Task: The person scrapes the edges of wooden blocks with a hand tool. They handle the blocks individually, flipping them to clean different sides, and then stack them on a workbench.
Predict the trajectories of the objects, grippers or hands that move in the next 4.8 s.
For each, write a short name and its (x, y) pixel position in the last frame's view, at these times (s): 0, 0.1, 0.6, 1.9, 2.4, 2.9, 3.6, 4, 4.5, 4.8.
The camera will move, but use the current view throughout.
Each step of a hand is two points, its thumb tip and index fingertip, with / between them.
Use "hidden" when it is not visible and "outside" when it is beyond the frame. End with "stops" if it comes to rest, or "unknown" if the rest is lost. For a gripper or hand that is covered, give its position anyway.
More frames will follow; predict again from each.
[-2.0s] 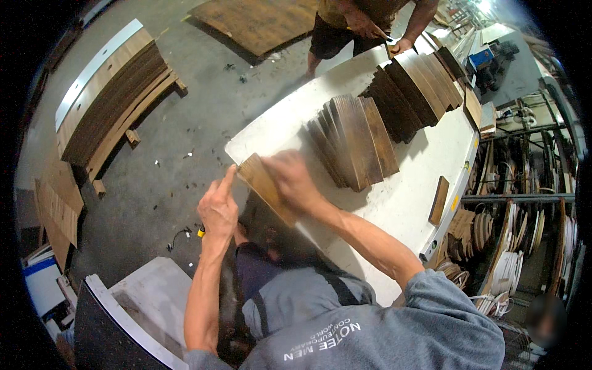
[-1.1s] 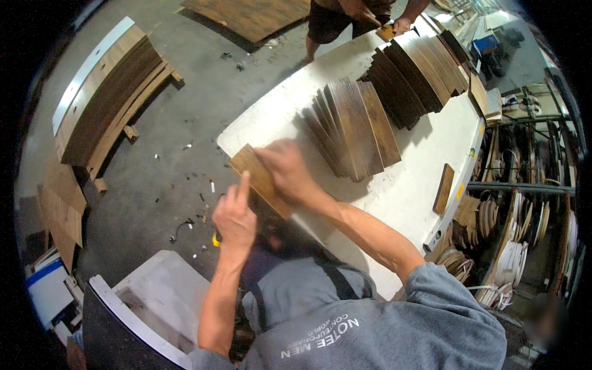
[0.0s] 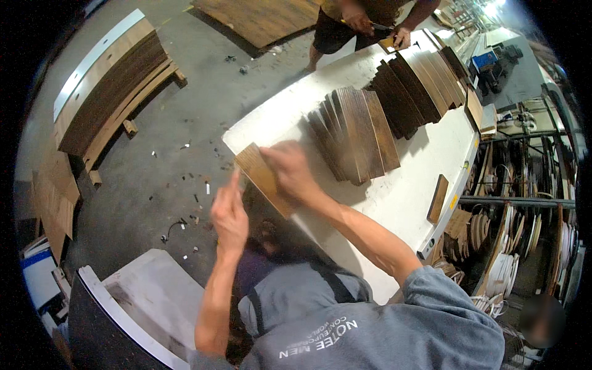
yellow utility knife: (228, 205) (223, 182) (225, 214) (232, 234) (223, 177) (225, 197) (216, 197) (223, 174) (222, 202) (233, 217)
left hand: (238, 196)/(239, 174) (228, 181)/(229, 160) (239, 197)/(245, 173) (236, 235)/(228, 217) (227, 175)/(231, 151) (236, 188)/(244, 161) (227, 180)/(234, 155) (227, 169)/(232, 145) (236, 187)/(247, 159) (246, 203)/(257, 174)
right hand: (276, 166)/(262, 148) (276, 165)/(261, 149) (275, 164)/(262, 150) (282, 174)/(282, 156) (275, 169)/(272, 157) (279, 168)/(274, 156) (268, 157)/(265, 143) stops

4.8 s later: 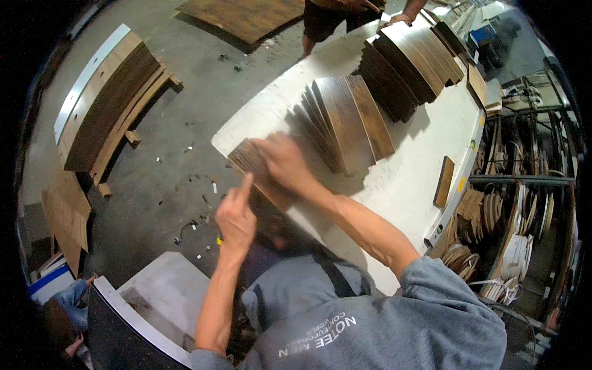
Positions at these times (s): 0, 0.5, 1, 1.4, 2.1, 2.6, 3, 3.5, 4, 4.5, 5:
brown wooden block: (261, 174) (259, 170) (259, 174) (259, 175) (258, 181) (263, 178) (265, 179) (260, 180) (260, 177) (275, 211) (293, 170)
yellow utility knife: (230, 217) (258, 231) (210, 190) (213, 191) (264, 253) (225, 184) (227, 187) (252, 221) (255, 223) (271, 228) (269, 263)
left hand: (243, 202)/(250, 173) (271, 228)/(285, 202) (218, 171)/(221, 147) (220, 175)/(224, 150) (276, 235)/(281, 217) (227, 178)/(222, 163) (230, 177)/(224, 163) (265, 207)/(268, 192) (267, 215)/(259, 217) (281, 239)/(269, 229) (264, 248)/(266, 244)
right hand: (262, 152)/(254, 140) (261, 149)/(253, 138) (260, 152)/(252, 141) (260, 152)/(254, 142) (258, 156)/(248, 148) (262, 157)/(252, 147) (267, 157)/(254, 145) (265, 157)/(254, 146) (265, 156)/(251, 137) (288, 213)/(260, 196) (303, 166)/(303, 164)

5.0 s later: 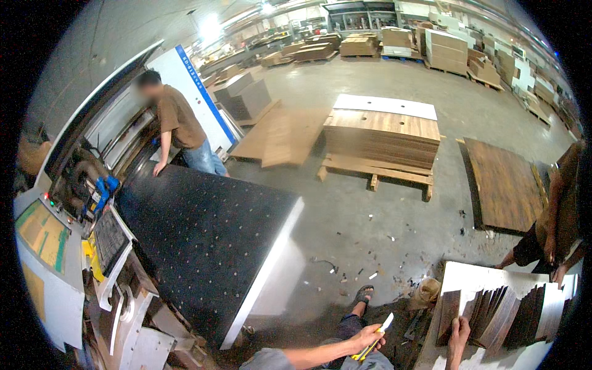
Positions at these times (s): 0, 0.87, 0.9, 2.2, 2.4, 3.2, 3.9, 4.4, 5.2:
brown wooden block: (449, 317) (444, 303) (446, 303) (442, 303) stops
yellow utility knife: (372, 341) (428, 280) (430, 279) (414, 289) (406, 314) (421, 289) (419, 303) (403, 314) (401, 316)
left hand: (385, 332)/(386, 333) (432, 283)/(447, 273) (433, 281)/(448, 273) (424, 292)/(443, 287) (410, 321)/(434, 319) (422, 290)/(429, 280) (430, 302)/(440, 295) (415, 316)/(436, 310) (411, 323)/(434, 318)
right hand: (456, 320)/(455, 320) (454, 301)/(461, 289) (454, 300)/(462, 289) (452, 301)/(457, 290) stops

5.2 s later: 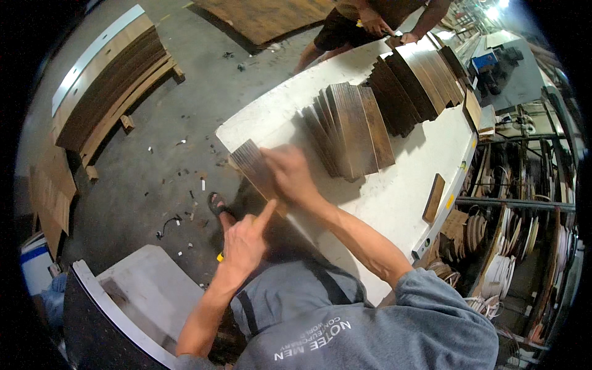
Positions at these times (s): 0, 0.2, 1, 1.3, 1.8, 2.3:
brown wooden block: (260, 177) (260, 177) (260, 177) (260, 176) (263, 176) (264, 200)
yellow utility knife: (239, 239) (212, 190) (228, 216) (235, 242) (265, 244) (223, 262)
left hand: (257, 229)/(273, 200) (220, 180)/(231, 152) (245, 213)/(261, 186) (248, 227)/(252, 207) (276, 240)/(287, 224) (222, 245)/(213, 230)
right hand: (270, 160)/(262, 150) (269, 161)/(261, 152) (271, 162)/(264, 151) (271, 160)/(264, 150) (275, 165)/(265, 150) (263, 215)/(263, 176)

